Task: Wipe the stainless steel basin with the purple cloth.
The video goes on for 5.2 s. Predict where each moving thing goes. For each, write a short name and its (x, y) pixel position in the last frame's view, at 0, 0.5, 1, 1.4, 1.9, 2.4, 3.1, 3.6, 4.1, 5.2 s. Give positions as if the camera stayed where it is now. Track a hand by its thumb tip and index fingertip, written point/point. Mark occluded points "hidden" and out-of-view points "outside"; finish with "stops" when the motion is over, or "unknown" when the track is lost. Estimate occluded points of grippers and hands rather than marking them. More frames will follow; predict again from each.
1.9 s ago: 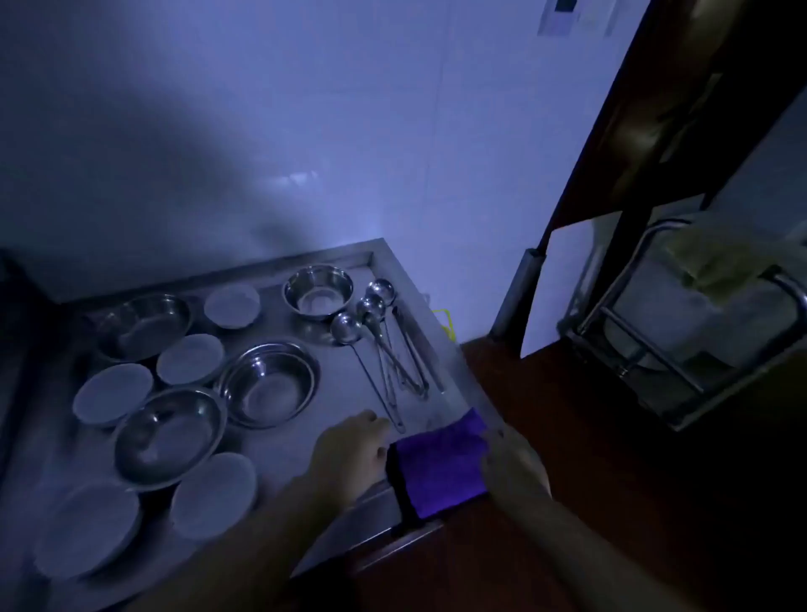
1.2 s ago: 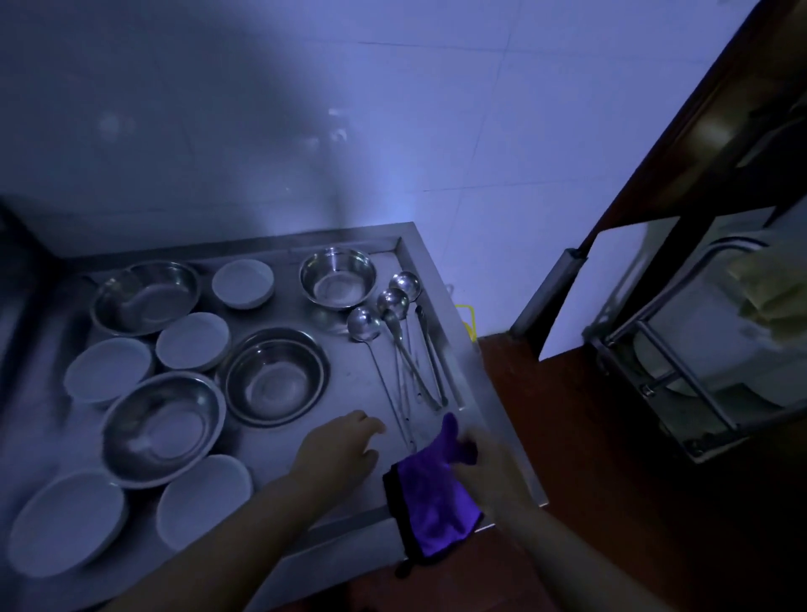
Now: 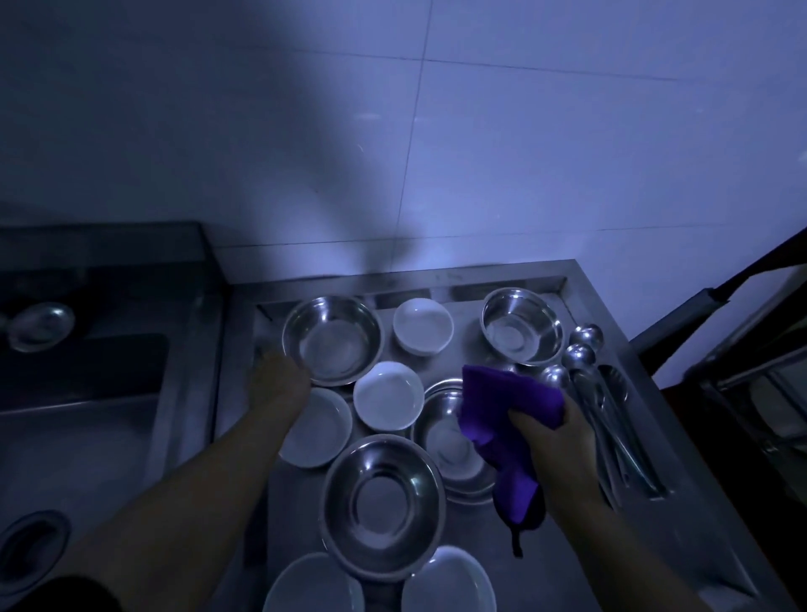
purple cloth: (504, 429) (500, 444) (631, 480) (670, 503) (556, 601) outside outside outside outside outside
stainless steel basin: (332, 339) (333, 333) (411, 394) (552, 450) (450, 455) (425, 464) (276, 557) outside (315, 603) (306, 468)
left hand: (302, 370)/(279, 366) (294, 349)/(275, 344) (360, 469)/(355, 459) (525, 610)/(546, 609) outside unknown
right hand: (510, 418)/(523, 397) (503, 433)/(510, 410) (626, 447)/(683, 437) (639, 523)/(695, 488) outside outside unknown

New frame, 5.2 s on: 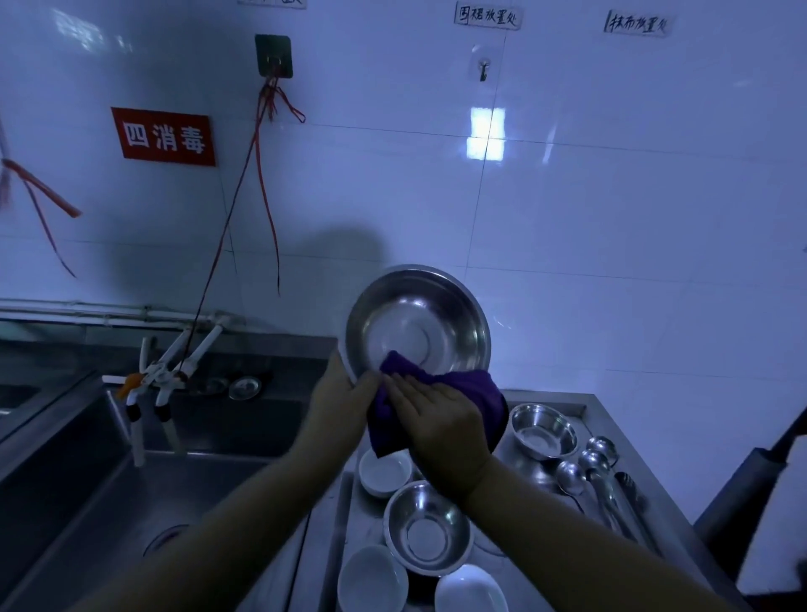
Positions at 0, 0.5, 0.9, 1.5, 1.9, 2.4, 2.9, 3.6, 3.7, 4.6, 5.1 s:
purple cloth: (435, 397) (446, 398) (414, 415) (443, 364) (440, 385) (437, 356) (409, 422) (436, 421) (442, 420) (433, 369) (457, 379)
stainless steel basin: (415, 336) (404, 366) (400, 353) (407, 369) (392, 370) (397, 390) (404, 350) (405, 360) (396, 369) (432, 393) (412, 385)
left hand: (375, 372)/(374, 349) (351, 355)/(372, 333) (349, 390)/(360, 359) (352, 378)/(383, 334) (345, 374)/(372, 326) (351, 374)/(384, 350) (354, 361)/(367, 330) (371, 442)/(385, 421) (373, 424)/(376, 419) (375, 355)/(406, 365) (362, 353)/(389, 362)
right hand: (392, 408)/(386, 385) (419, 421)/(401, 411) (386, 446)/(367, 406) (381, 408)/(364, 348) (418, 415)/(382, 384) (420, 377)/(390, 353) (385, 468)/(379, 413) (434, 416)/(432, 399) (439, 404)/(437, 380) (405, 399)/(403, 349) (444, 368)/(467, 325)

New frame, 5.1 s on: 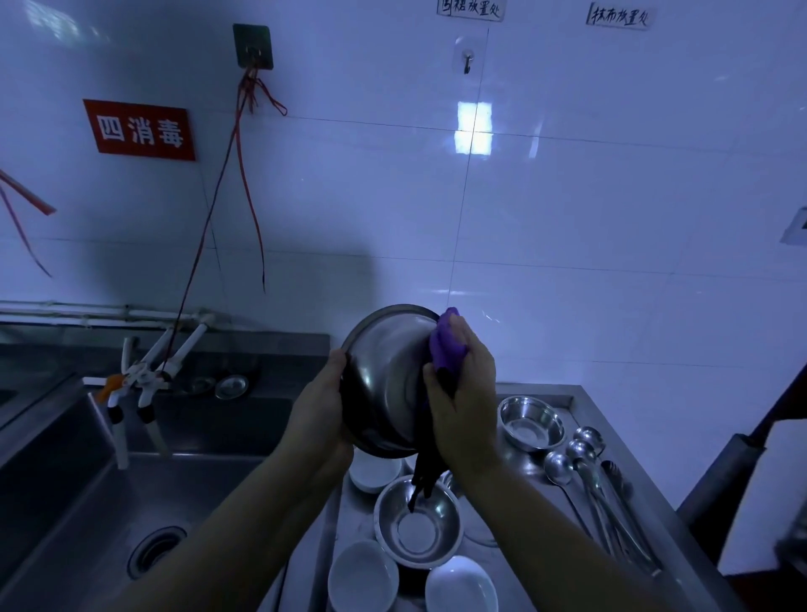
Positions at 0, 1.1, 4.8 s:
purple cloth: (441, 372) (435, 362) (479, 460)
stainless steel basin: (397, 380) (398, 391) (294, 456)
left hand: (346, 348)/(373, 357) (345, 336)/(369, 358) (367, 499)/(362, 498)
right hand: (429, 362)/(452, 318) (418, 341)/(411, 319) (485, 437)/(480, 417)

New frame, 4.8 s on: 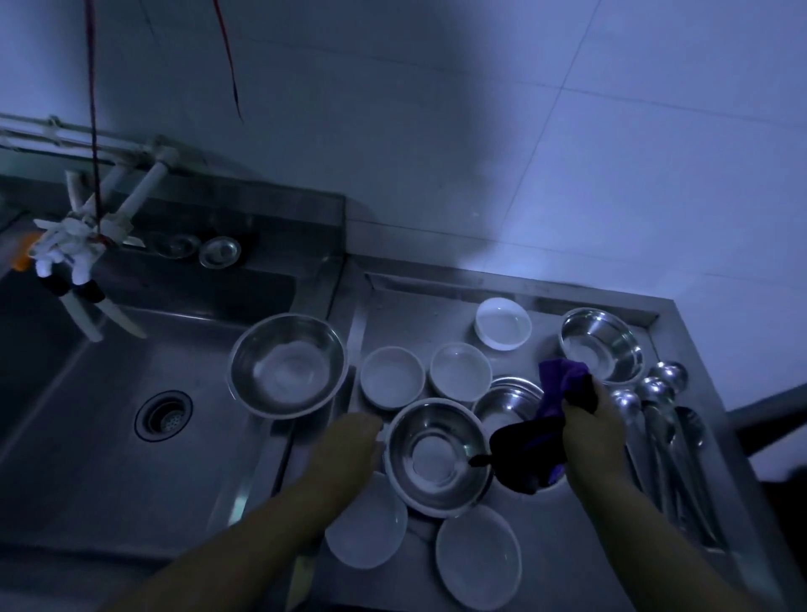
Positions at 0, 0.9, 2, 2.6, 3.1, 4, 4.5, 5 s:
purple cloth: (542, 429) (646, 502) (793, 597) outside outside outside outside outside
wide-rimmed stainless steel basin: (436, 457) (485, 431) (690, 451) (783, 447) outside outside outside (779, 492)
left hand: (378, 443)/(372, 441) (440, 440)/(432, 458) (653, 516)/(659, 489) (793, 588)/(797, 554) (779, 573)/(798, 557) outside outside (751, 579)/(790, 517)
right hand: (558, 399)/(557, 369) (670, 473)/(666, 430) outside/(667, 565) (806, 611)/(782, 570) outside outside outside outside/(780, 487)

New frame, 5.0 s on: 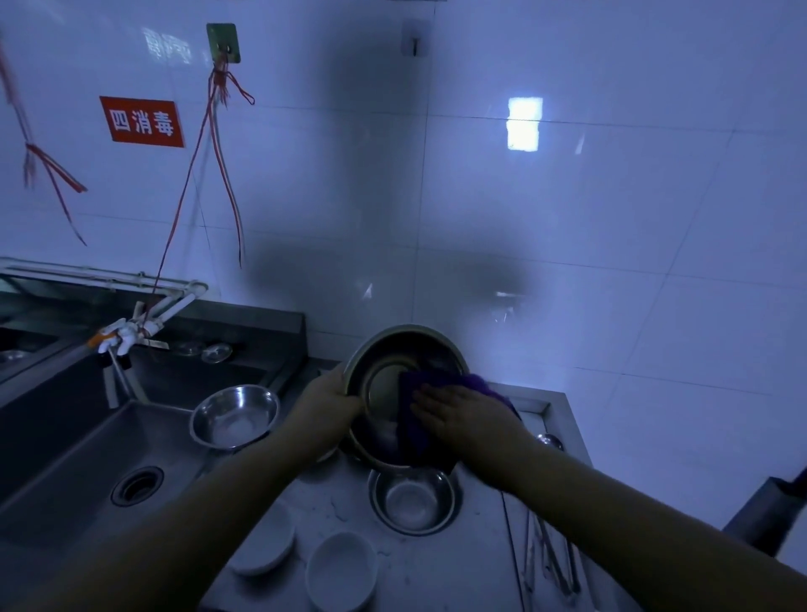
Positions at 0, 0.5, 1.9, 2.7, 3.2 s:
purple cloth: (439, 401) (434, 407) (379, 363) (361, 324) (344, 317)
wide-rimmed stainless steel basin: (406, 396) (395, 381) (343, 336) (333, 347) (333, 346)
left hand: (353, 409)/(374, 383) (351, 388)/(376, 360) (301, 323)/(294, 296) (308, 330)/(323, 341) (299, 299)/(325, 313)
right hand: (439, 433)/(409, 395) (406, 433)/(373, 405) (373, 372)/(372, 365) (317, 349)/(370, 298) (312, 325)/(318, 295)

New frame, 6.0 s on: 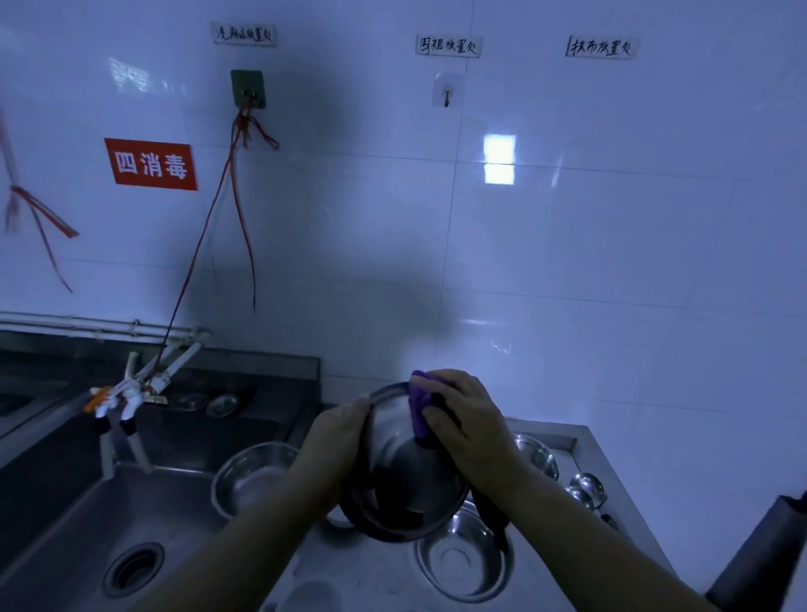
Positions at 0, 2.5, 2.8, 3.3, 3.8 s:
purple cloth: (429, 410) (378, 538) (425, 540) (570, 541) (608, 540)
wide-rimmed stainless steel basin: (403, 463) (262, 489) (254, 491) (254, 491) hidden
left hand: (369, 390)/(379, 396) (276, 485)/(271, 494) (349, 489)/(357, 470) (502, 476)/(499, 475) (522, 486)/(516, 481)
right hand: (426, 401)/(414, 375) (378, 495)/(373, 488) (430, 494)/(425, 485) (574, 501)/(569, 501) (601, 513)/(600, 514)

